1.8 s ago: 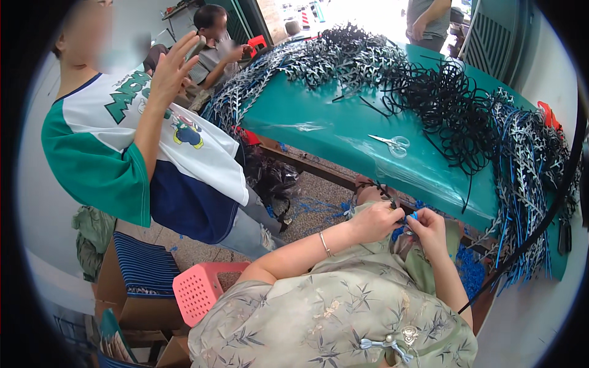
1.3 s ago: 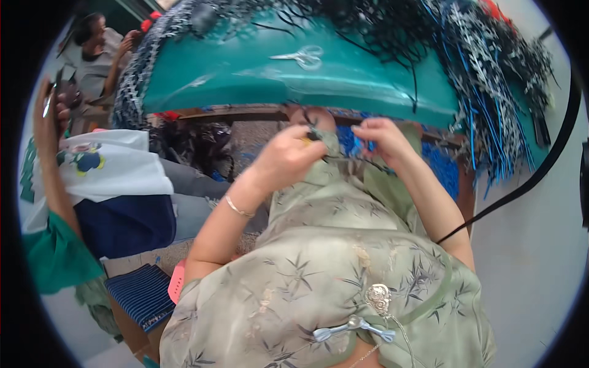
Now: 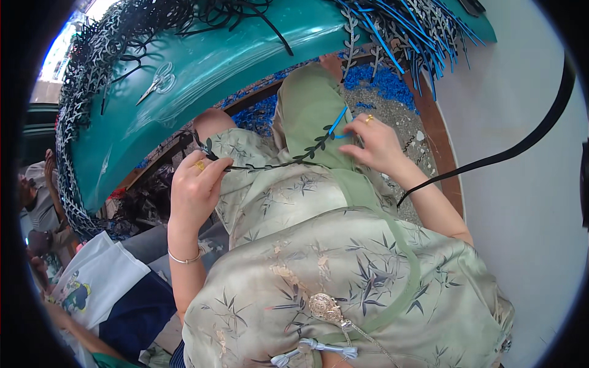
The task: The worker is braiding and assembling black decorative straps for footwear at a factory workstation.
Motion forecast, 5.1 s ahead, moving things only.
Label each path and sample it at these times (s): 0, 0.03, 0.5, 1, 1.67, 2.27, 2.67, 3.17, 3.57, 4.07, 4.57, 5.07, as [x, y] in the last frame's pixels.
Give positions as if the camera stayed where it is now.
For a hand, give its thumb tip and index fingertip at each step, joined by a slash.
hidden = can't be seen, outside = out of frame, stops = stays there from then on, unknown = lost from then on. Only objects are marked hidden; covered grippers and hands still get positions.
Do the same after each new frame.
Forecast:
black leaf-shaped rhinestone strap: [262, 167] [262, 168] [264, 179] [261, 173] [333, 107] [377, 140] [277, 95] [291, 119] [294, 101] [247, 113] [247, 126] [247, 124]
blue backing strip: [339, 124] [338, 125] [351, 128] [357, 123] hidden hidden hidden hidden hidden hidden hidden hidden
coiled black strap: hidden hidden hidden hidden hidden hidden hidden hidden hidden hidden [138, 53] [149, 14]
left hand: [221, 172]/[227, 163] [222, 172]/[228, 163] [231, 177]/[242, 167] [223, 180]/[234, 170] [308, 161]/[346, 94] [362, 148]/[394, 95] [231, 78]/[240, 76] [268, 100]/[271, 96] [259, 114]/[264, 103] [209, 125]/[212, 120] [212, 142]/[215, 136] [213, 137]/[216, 132]
right hand: [347, 142]/[352, 132] [344, 144]/[349, 135] [341, 149]/[345, 147] [369, 122]/[366, 124] [423, 122]/[422, 117] [431, 117]/[430, 126] [462, 130]/[461, 125] [313, 128]/[308, 112] [325, 92]/[320, 92] [219, 39]/[212, 40] [142, 43]/[149, 34] [135, 7]/[135, 11]

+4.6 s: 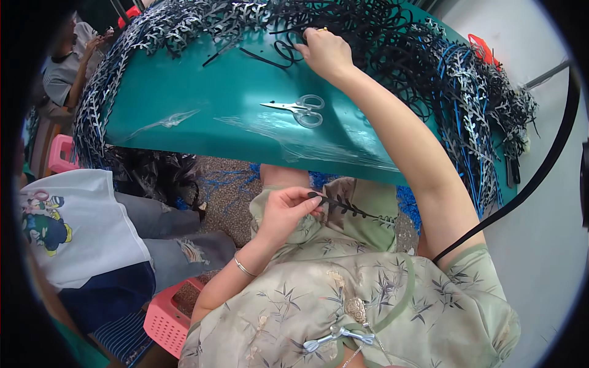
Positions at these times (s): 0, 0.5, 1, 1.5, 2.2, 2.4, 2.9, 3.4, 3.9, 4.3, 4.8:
black leaf-shaped rhinestone strap: [354, 210] [355, 208] [366, 212] [365, 225] [373, 205] [376, 203] [366, 198] [363, 197] [358, 202] [361, 206] [369, 221]
coiled black strap: [287, 51] [352, 46] [387, 153] [456, 172] [384, 173] [395, 173] [388, 171] [383, 162] [382, 164] [383, 165] [409, 175]
left hand: [315, 200]/[318, 196] [318, 196]/[322, 193] [334, 194]/[339, 193] [335, 200]/[341, 198] [354, 189]/[363, 179] [358, 191]/[365, 185] [357, 198]/[362, 196] [346, 201]/[352, 195] [345, 194]/[349, 193] [346, 200]/[350, 199] [343, 195]/[348, 193]
right hand: [299, 47]/[309, 45] [353, 27]/[342, 26] [411, 188]/[405, 172] [462, 182]/[464, 175] [384, 207]/[381, 190] [391, 199]/[384, 196] [370, 205]/[379, 196] [368, 203]/[379, 202] [365, 208]/[379, 211] [371, 212]/[376, 207] [416, 198]/[407, 199]

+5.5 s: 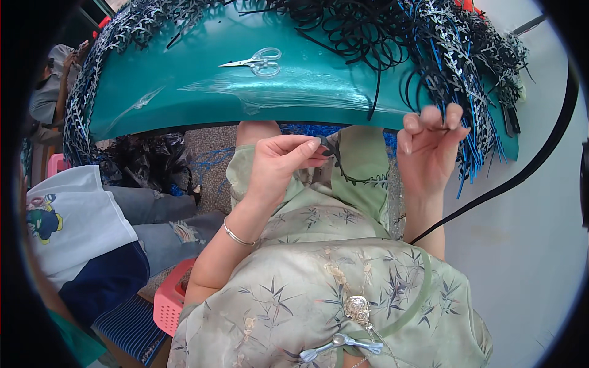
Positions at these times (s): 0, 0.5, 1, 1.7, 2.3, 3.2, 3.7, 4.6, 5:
black leaf-shaped rhinestone strap: [342, 171] [344, 170] [342, 156] [344, 156] [344, 156] [331, 150] [315, 129] [318, 128] [323, 127]
coiled black strap: [421, 92] [414, 143] [391, 128] [390, 122] [389, 121] [369, 147] [336, 126] [339, 115] [344, 115]
left hand: [312, 143]/[319, 140] [315, 140]/[321, 137] [319, 142]/[325, 137] [325, 145]/[329, 140] [324, 146]/[329, 142] [317, 136]/[319, 129] [300, 113]/[298, 110] [303, 109]/[298, 108] [306, 108]/[302, 105]
right hand: [469, 130]/[446, 119] [365, 164]/[359, 148] [349, 189]/[359, 179] [352, 186]/[365, 176] [350, 184]/[356, 169] [336, 183]/[334, 156] [326, 137]/[315, 123] [326, 137]/[316, 134] [331, 134]/[323, 142]

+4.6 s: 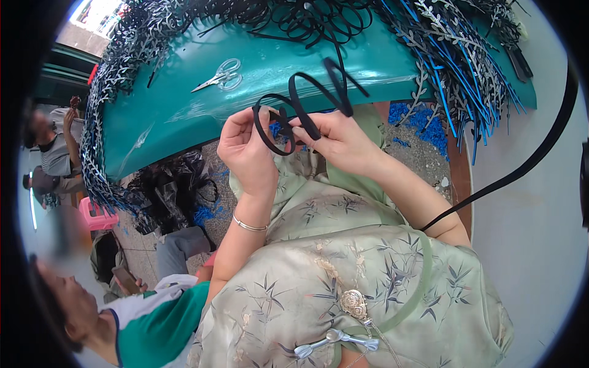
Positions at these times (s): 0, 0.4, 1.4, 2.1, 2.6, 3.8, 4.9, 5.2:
black leaf-shaped rhinestone strap: [285, 125] [288, 123] [317, 89] [393, 63] [360, 59] [343, 86] [328, 68] [313, 66]
coiled black strap: [304, 106] [308, 105] [331, 61] [415, 35] [400, 42] [408, 64] [370, 65] [341, 40]
left hand: [262, 112]/[259, 112] [266, 110]/[262, 108] [285, 61]/[297, 55] outside outside [307, 12]/outside [290, 26]/[316, 22] [265, 23]/[286, 12]
right hand: [295, 132]/[288, 131] [295, 129]/[294, 137] [329, 103]/[318, 105] [411, 91]/[386, 81] [376, 99]/[361, 95] [361, 118]/[346, 91] [349, 94]/[328, 70] [346, 99]/[325, 89]

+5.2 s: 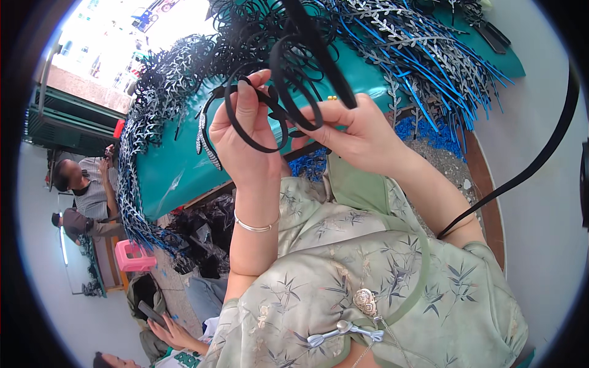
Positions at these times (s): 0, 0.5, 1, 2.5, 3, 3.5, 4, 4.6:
black leaf-shaped rhinestone strap: [276, 110] [277, 116] [250, 139] [260, 141] [243, 158] [237, 158] [236, 159] [248, 151]
coiled black strap: [290, 87] [307, 84] [340, 97] [331, 99] [315, 107] [293, 94] [299, 90] [312, 96]
left hand: [239, 91]/[250, 80] [238, 89]/[249, 80] [277, 87]/[272, 73] [268, 88]/[258, 78] [263, 89]/[278, 85] [244, 83]/[259, 82] [246, 86]/[260, 87] [259, 90]/[254, 85]
right hand: [304, 126]/[291, 123] [301, 129]/[292, 127] [300, 120]/[296, 124] [294, 121]/[289, 129] [306, 111]/[288, 99] [300, 125]/[303, 133] [300, 131]/[296, 131] [302, 124]/[306, 139]

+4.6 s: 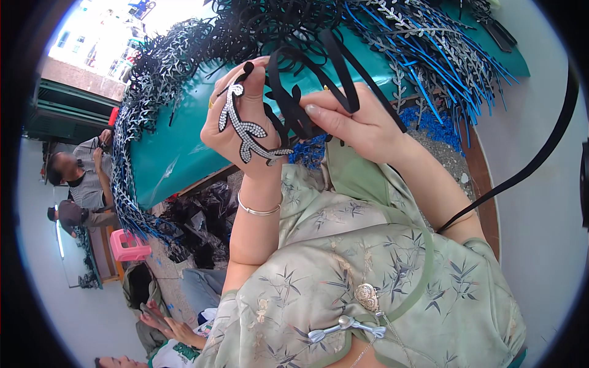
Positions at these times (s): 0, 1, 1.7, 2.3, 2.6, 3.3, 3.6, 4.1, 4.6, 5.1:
black leaf-shaped rhinestone strap: [247, 136] [229, 142] [234, 140] [251, 132] [267, 130] [238, 149] [234, 145] [243, 139] [249, 147] [239, 144]
coiled black strap: [318, 78] [296, 80] [288, 82] [306, 78] [314, 78] [312, 78] [289, 70] [289, 72] [306, 92] [290, 90]
left hand: [260, 71]/[255, 66] [253, 62]/[260, 57] [248, 72]/[242, 65] [253, 80]/[245, 65] [258, 78]/[248, 64] [273, 77]/[278, 75] [252, 71]/[257, 69] [259, 77]/[253, 70] [282, 84]/[288, 69] [255, 76]/[257, 78]
right hand: [307, 108]/[310, 125] [306, 104]/[294, 105] [302, 111]/[310, 125] [305, 102]/[308, 129] [298, 107]/[299, 123] [316, 96]/[298, 94] [303, 110]/[293, 113] [301, 110]/[298, 120] [299, 93]/[303, 109] [306, 102]/[295, 109]

